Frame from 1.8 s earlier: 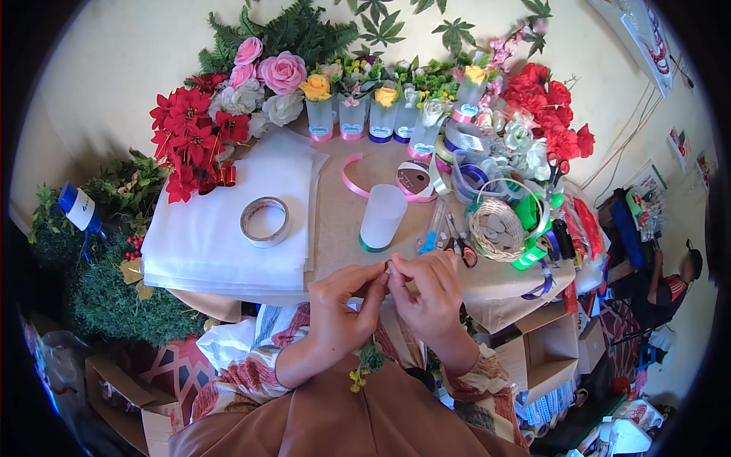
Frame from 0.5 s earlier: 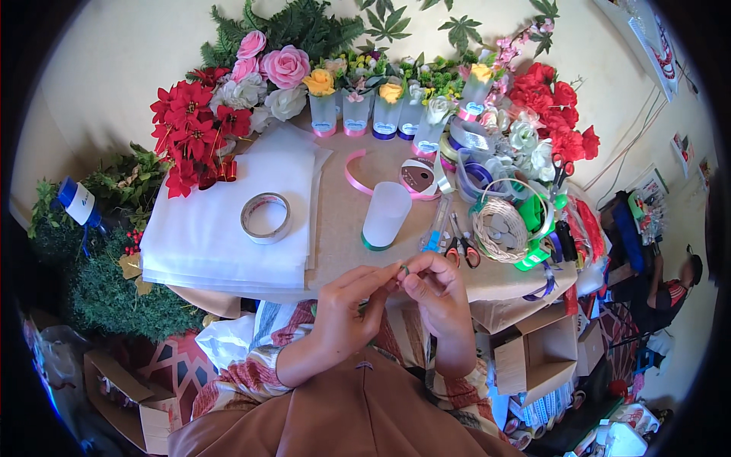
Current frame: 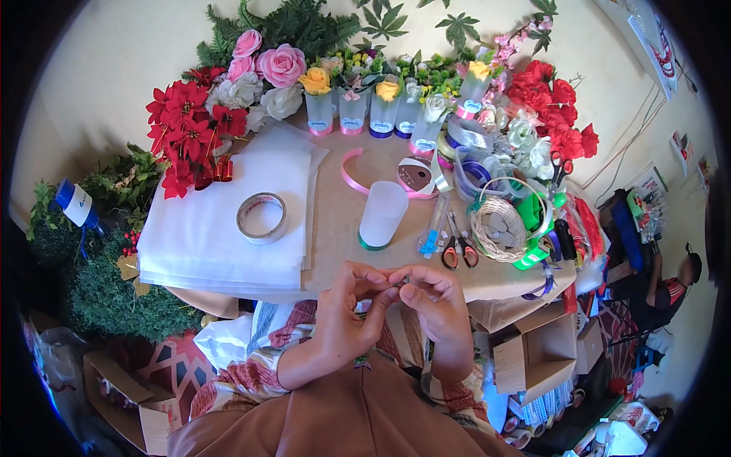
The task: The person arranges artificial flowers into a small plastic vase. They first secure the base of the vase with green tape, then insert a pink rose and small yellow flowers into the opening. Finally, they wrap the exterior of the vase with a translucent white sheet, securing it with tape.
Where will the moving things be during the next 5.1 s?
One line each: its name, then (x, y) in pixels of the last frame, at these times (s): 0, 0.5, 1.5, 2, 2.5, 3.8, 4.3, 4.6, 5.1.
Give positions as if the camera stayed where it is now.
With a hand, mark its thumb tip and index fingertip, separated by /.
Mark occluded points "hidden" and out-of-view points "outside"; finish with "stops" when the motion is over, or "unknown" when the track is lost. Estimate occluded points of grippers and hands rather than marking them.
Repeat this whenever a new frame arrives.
frosted plastic vase with green ribbon base: (382, 216) (382, 216) (382, 216) (382, 216) (382, 216) (397, 257) (373, 237) stops
pale pink rose sprig with green and yellow buds: (365, 308) (366, 308) (365, 309) (366, 308) (366, 307) (446, 248) (422, 225) (425, 225) (459, 249)
left hand: (391, 293)/(375, 276) (395, 293)/(377, 279) (392, 294)/(371, 274) (392, 296)/(372, 275) (392, 294)/(374, 274) (386, 268)/(385, 226) (387, 269)/(363, 225) (387, 271)/(358, 219) (427, 309)/(398, 240)
right hand: (404, 290)/(392, 278) (403, 286)/(392, 283) (404, 282)/(389, 276) (405, 276)/(387, 274) (404, 277)/(387, 274) (467, 261)/(469, 243) (446, 237)/(444, 222) (450, 237)/(446, 222) (484, 259)/(484, 238)

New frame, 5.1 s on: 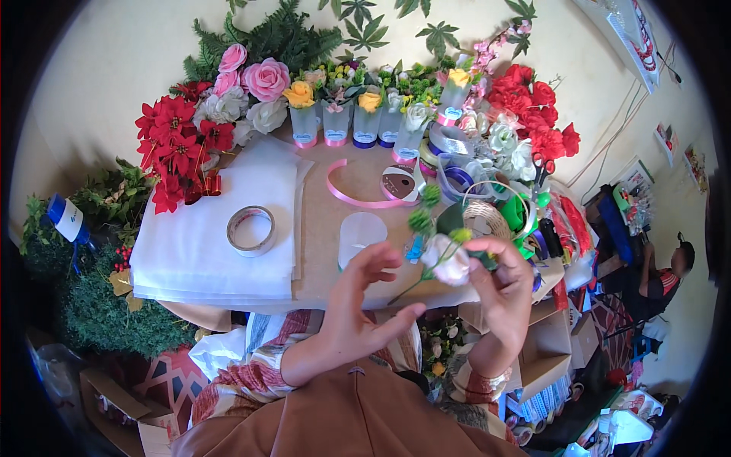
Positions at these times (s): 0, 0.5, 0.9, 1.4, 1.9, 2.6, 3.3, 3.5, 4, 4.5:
frosted plastic vase with green ribbon base: (362, 238) (362, 238) (362, 238) (362, 238) (365, 254) (348, 262) stops
pale pink rose sprig with green and yellow buds: (444, 254) (402, 298) (417, 317) (449, 297) (416, 177) (363, 228) (360, 223) (357, 221) (358, 214) (359, 216)
left hand: (415, 313)/(384, 248) (417, 332)/(404, 269) (415, 347)/(421, 302) (395, 334)/(382, 280) (369, 292)/(335, 234) (368, 293)/(337, 243) (362, 290)/(336, 242) (359, 289)/(336, 243) stops
right hand: (469, 262)/(468, 242) (415, 350)/(453, 229) (395, 345)/(399, 281) (436, 300)/(437, 272) (396, 193)/(399, 158) (372, 233)/(352, 203) (362, 240)/(345, 216) (364, 243)/(347, 220) (356, 247)/(339, 225) (357, 250)/(339, 227)

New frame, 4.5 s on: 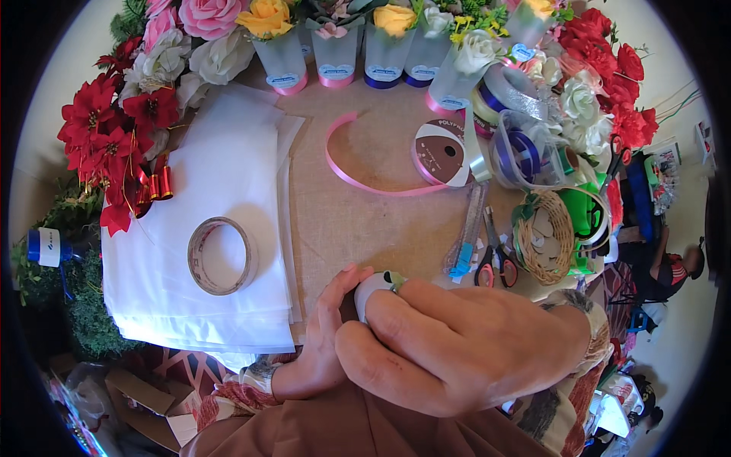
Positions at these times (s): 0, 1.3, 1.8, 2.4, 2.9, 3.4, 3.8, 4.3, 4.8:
frosted plastic vase with green ribbon base: (365, 296) (375, 289) (383, 312) (381, 304) (373, 310) (375, 310) (384, 305) (420, 277) (434, 273)
pale pink rose sprig with green and yellow buds: (393, 282) (403, 309) (399, 309) (402, 295) (399, 293) (397, 293) (413, 273) (511, 205) (522, 214)
left hand: (376, 322)/(347, 268) (383, 324)/(348, 269) (382, 326)/(352, 267) (384, 321)/(355, 267) (385, 321)/(357, 265) (385, 321)/(358, 264) (391, 324)/(354, 266) (370, 335)/(331, 288) (376, 334)/(356, 298)
right hand: (389, 345)/(359, 326) (400, 351)/(362, 322) (424, 364)/(426, 340) (436, 338)/(439, 328) (441, 339)/(443, 334) (434, 333)/(438, 329) (457, 324)/(454, 318) (498, 273)/(493, 255) (503, 266)/(488, 253)

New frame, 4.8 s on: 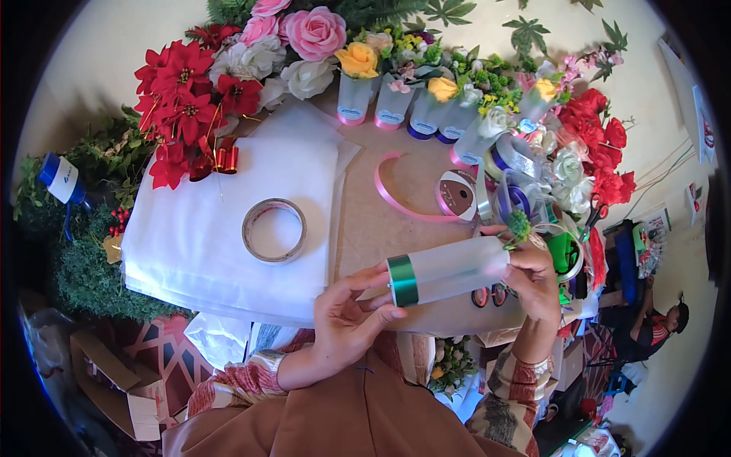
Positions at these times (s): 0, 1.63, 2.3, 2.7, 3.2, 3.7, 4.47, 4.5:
frosted plastic vase with green ribbon base: (448, 270) (446, 290) (450, 276) (453, 274) (450, 273) (453, 269) stops
pale pink rose sprig with green and yellow buds: (513, 234) (482, 241) (493, 228) (505, 232) (502, 229) (506, 227) (518, 232) (519, 231)
left hand: (397, 314)/(389, 279) (403, 328)/(438, 285) (393, 323)/(415, 262) (399, 308)/(396, 293) (391, 295)/(391, 289) (394, 297)/(393, 281) (402, 301)/(405, 280) (402, 300)/(405, 280)
right hand: (497, 273)/(486, 261) (496, 272)/(482, 261) (503, 264)/(493, 250) (507, 261)/(494, 249) (506, 258)/(491, 246) (508, 256)/(494, 244) (508, 264)/(495, 253) (508, 265)/(495, 254)

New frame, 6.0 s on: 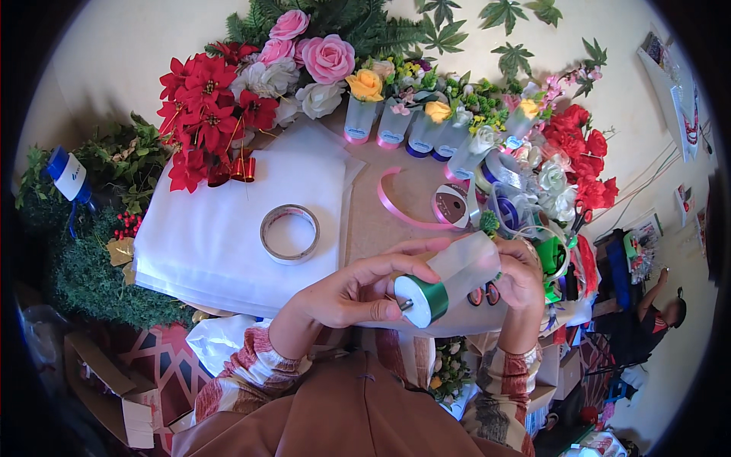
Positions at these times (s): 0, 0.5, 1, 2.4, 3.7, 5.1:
frosted plastic vase with green ribbon base: (448, 278) (443, 280) (442, 281) (445, 276) (453, 254) (451, 255)
pale pink rose sprig with green and yellow buds: (489, 228) (487, 227) (488, 225) (489, 225) (511, 231) (509, 227)
left hand: (400, 318)/(436, 278) (399, 316)/(428, 282) (399, 309)/(419, 286) (401, 337)/(437, 274) (412, 297)/(400, 238) (412, 298)/(396, 246)
right hand: (495, 262)/(480, 254) (494, 261)/(483, 253) (496, 257)/(486, 253) (499, 255)/(486, 252) (507, 249)/(496, 244) (506, 247)/(499, 242)

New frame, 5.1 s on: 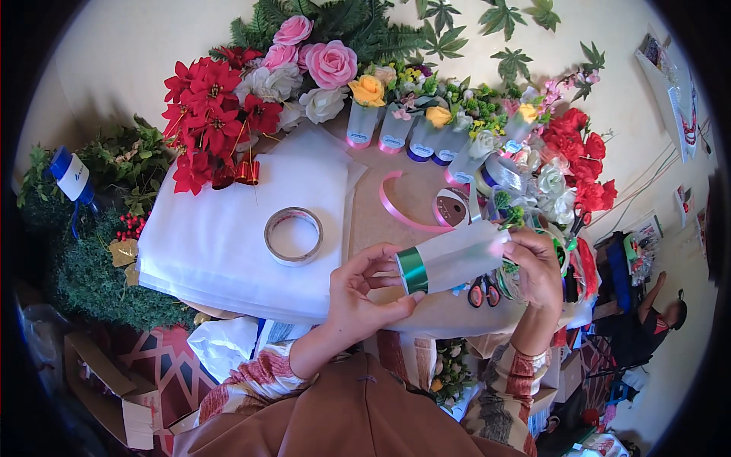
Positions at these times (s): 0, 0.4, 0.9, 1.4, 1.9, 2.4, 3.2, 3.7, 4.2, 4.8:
frosted plastic vase with green ribbon base: (451, 257) (451, 257) (431, 236) (432, 242) (429, 248) (422, 253) (429, 250) (419, 265) stops
pale pink rose sprig with green and yellow buds: (508, 228) (508, 228) (496, 204) (491, 200) (478, 191) (465, 200) (463, 193) (435, 204) (445, 209) (443, 198)
left hand: (414, 299)/(398, 248) (413, 299)/(398, 246) (392, 265)/(385, 234) (377, 257)/(409, 261) (375, 258)/(411, 269) (370, 257)/(411, 269) (387, 262)/(404, 251) (421, 321)/(422, 284) (417, 328)/(426, 292) (430, 306)/(419, 234)
right hand: (506, 249)/(498, 243) (506, 248)/(498, 242) (489, 268)/(497, 252) (482, 257)/(513, 226) (485, 245)/(493, 234) (484, 255)/(497, 245) (481, 211)/(492, 202) (504, 198)/(504, 179) (462, 252)/(472, 241) (464, 256)/(479, 249)

